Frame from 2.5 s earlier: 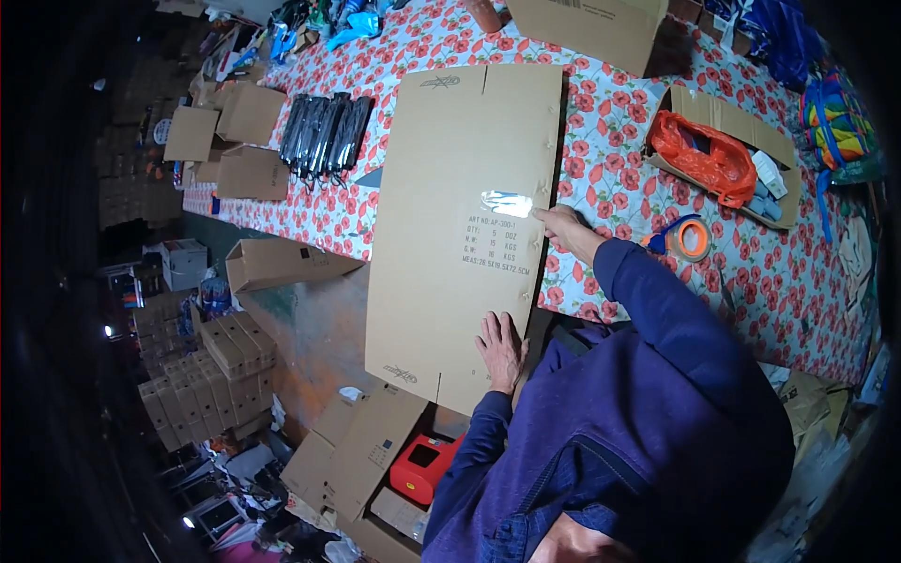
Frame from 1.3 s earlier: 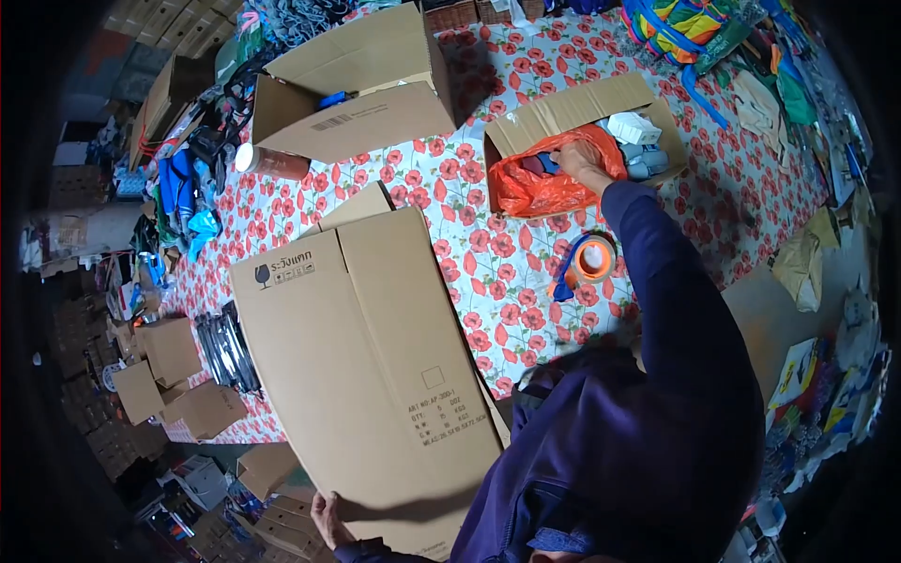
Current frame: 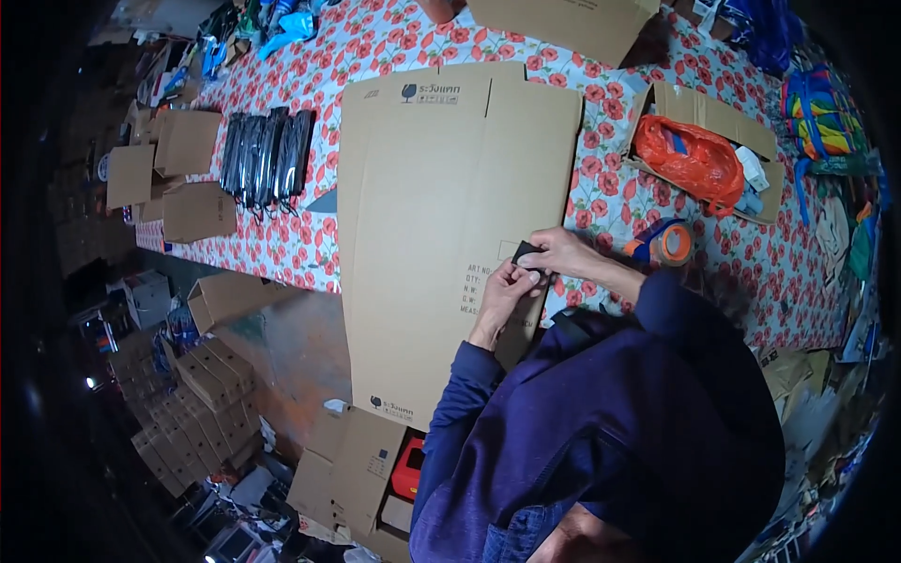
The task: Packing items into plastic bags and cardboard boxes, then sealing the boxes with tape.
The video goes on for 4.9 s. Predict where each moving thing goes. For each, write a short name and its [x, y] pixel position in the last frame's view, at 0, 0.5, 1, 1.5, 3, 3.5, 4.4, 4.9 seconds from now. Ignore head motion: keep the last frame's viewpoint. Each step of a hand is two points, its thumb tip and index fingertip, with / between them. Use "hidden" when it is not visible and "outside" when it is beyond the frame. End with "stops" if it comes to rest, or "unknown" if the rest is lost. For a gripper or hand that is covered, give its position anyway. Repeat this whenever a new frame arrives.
orange and blue tape dispenser: [664, 243] [664, 243] [664, 243] [664, 243] [596, 283] [585, 305] [610, 330] [611, 340]
dark square fabric swatch: [527, 255] [506, 257] stops
left hand: [533, 273]/[534, 263] [505, 269]/[505, 270] [494, 260]/[496, 265] [493, 261]/[494, 266] [560, 276]/[569, 280] [493, 280]/[498, 277] [535, 304]/[529, 275] [562, 337]/[569, 294]
right hand: [526, 260]/[538, 262] [518, 257]/[521, 261] [522, 249]/[530, 253] [520, 251]/[527, 252] [625, 301]/[607, 265] [602, 304]/[582, 269] [630, 310]/[601, 313] [627, 318]/[593, 320]

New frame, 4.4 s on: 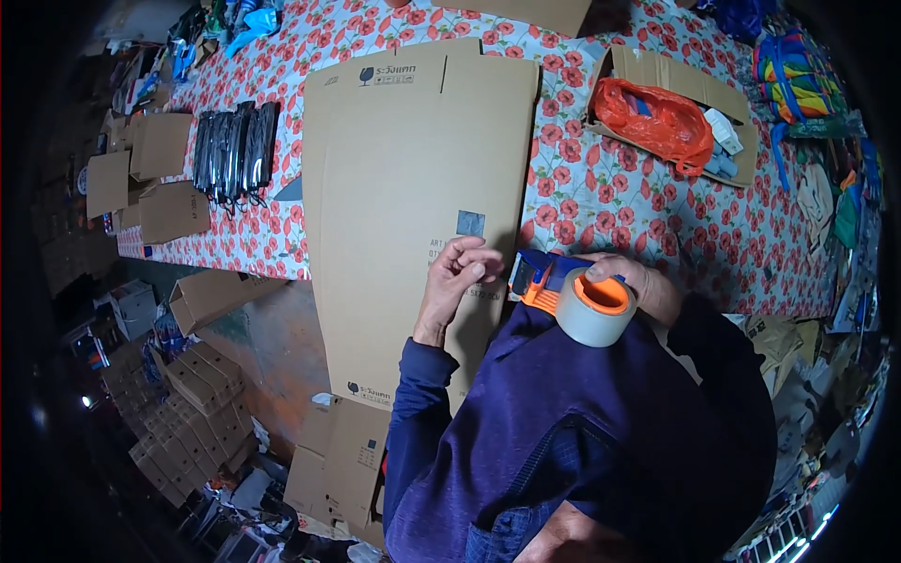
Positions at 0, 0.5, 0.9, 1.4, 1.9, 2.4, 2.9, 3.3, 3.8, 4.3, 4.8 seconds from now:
flattened cardboard box with fragile mark: [414, 211] [414, 211] [414, 211] [414, 211] [414, 211] [414, 211] [414, 211] [414, 211] [404, 230] [406, 266] [389, 336]
orange and blue tape dispenser: [577, 296] [578, 305] [595, 307] [561, 279] [529, 262] [495, 231] [499, 231] [508, 234] [606, 247] [659, 203] [659, 203]
dark square fabric swatch: [470, 224] [470, 224] [470, 224] [470, 224] [470, 224] [470, 224] [470, 224] [470, 224] [470, 224] [476, 214] [439, 236]
left hand: [495, 271]/[489, 243] [526, 304]/[530, 259] [533, 310]/[539, 272] [502, 270]/[521, 271] [460, 240]/[464, 242] [447, 217]/[440, 222] [466, 222]/[459, 203] [471, 230]/[456, 203] [448, 247]/[414, 239] [412, 386]/[405, 403] [399, 417]/[401, 409]
right hand: [597, 273]/[567, 278] [595, 282]/[560, 286] [604, 286]/[568, 284] [587, 301]/[559, 277] [556, 289]/[531, 268] [516, 253]/[499, 239] [511, 245]/[504, 236] [520, 252]/[518, 246] [599, 251]/[585, 237] [514, 232]/[509, 228] [480, 233]/[471, 225]

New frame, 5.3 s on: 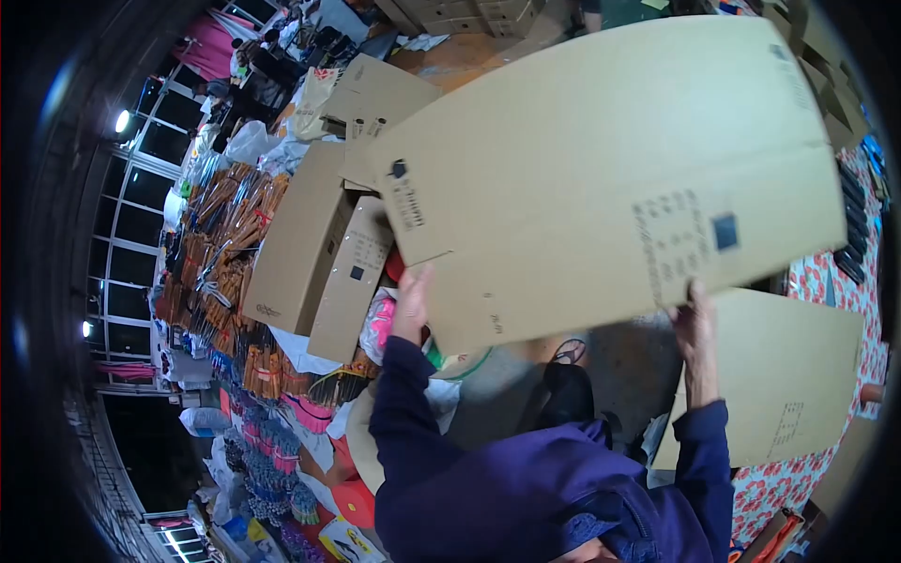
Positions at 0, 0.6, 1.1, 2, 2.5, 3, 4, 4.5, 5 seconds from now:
flattened cardboard box with fragile mark: [612, 183] [450, 160] [443, 149] [428, 114] [416, 101] [436, 116] hidden hidden hidden
flattened cardboard box with oval logo: [774, 377] [774, 377] [774, 377] [774, 377] [774, 377] [774, 377] [776, 345] [770, 333] [810, 341]
stack of flattened cardboard boxes: [360, 152] [360, 152] [360, 152] [364, 61] [391, 70] [441, 150] hidden hidden hidden
dark square fabric swatch: [725, 231] [497, 211] [481, 193] [450, 157] [450, 141] [438, 145] hidden hidden hidden
left hand: [426, 271]/[431, 262] [393, 165]/[388, 164] [388, 150]/[383, 151] [399, 123]/[392, 124] [373, 89]/[370, 92] [417, 115]/[416, 105] [700, 266]/[694, 276] [730, 277]/[728, 270] [802, 449]/[803, 443]
right hand: [694, 285]/[684, 279] [644, 337]/[642, 334] [629, 391]/[629, 393] [563, 254]/[566, 254] [570, 349]/[570, 353] [593, 274]/[599, 275] [692, 402]/[689, 396] [739, 530]/[742, 528] [765, 538]/[762, 537]

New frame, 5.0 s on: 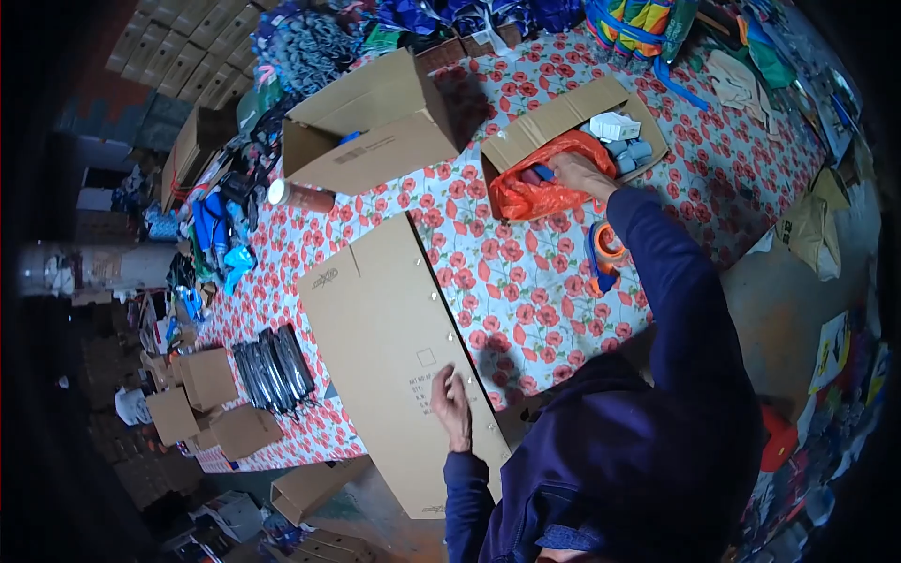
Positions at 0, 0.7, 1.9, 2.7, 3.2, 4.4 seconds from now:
red plastic bag of swatches: [546, 177] [562, 187] stops
left hand: [455, 378]/[450, 368] [536, 222]/[532, 216] [534, 216]/[536, 205] [544, 190]/[542, 179] [546, 192]/[545, 186] [536, 197]/[529, 201]
right hand: [554, 169]/[556, 169] [541, 164]/[546, 177] [559, 184]/[564, 191] [555, 169]/[553, 176] [558, 169]/[554, 177] [566, 168]/[574, 173]

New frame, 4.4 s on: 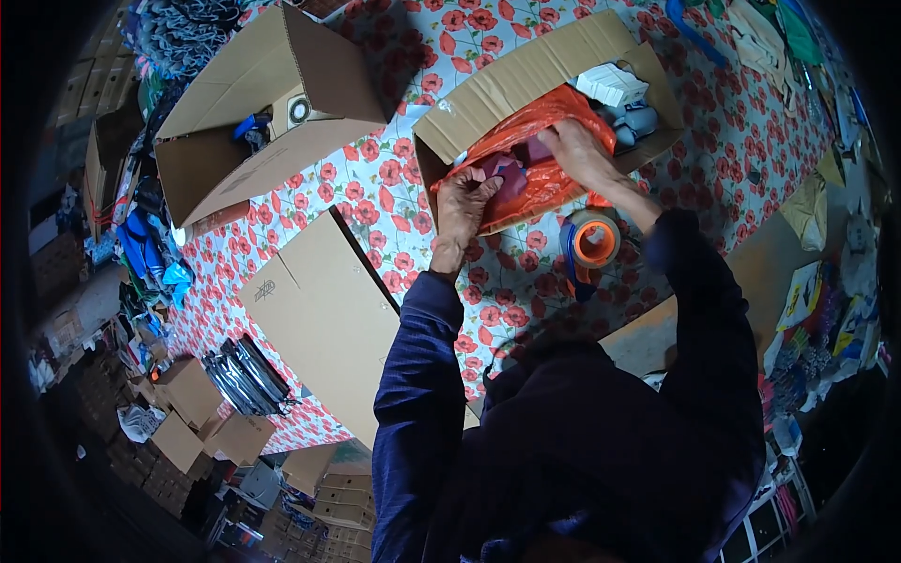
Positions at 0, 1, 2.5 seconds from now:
dark square fabric swatch: hidden [528, 159] [400, 351]
left hand: [498, 179]/[489, 184] [494, 183]/[489, 184] [396, 355]/[397, 354]
right hand: [540, 138]/[550, 141] [534, 152]/[543, 163] [406, 349]/[410, 348]

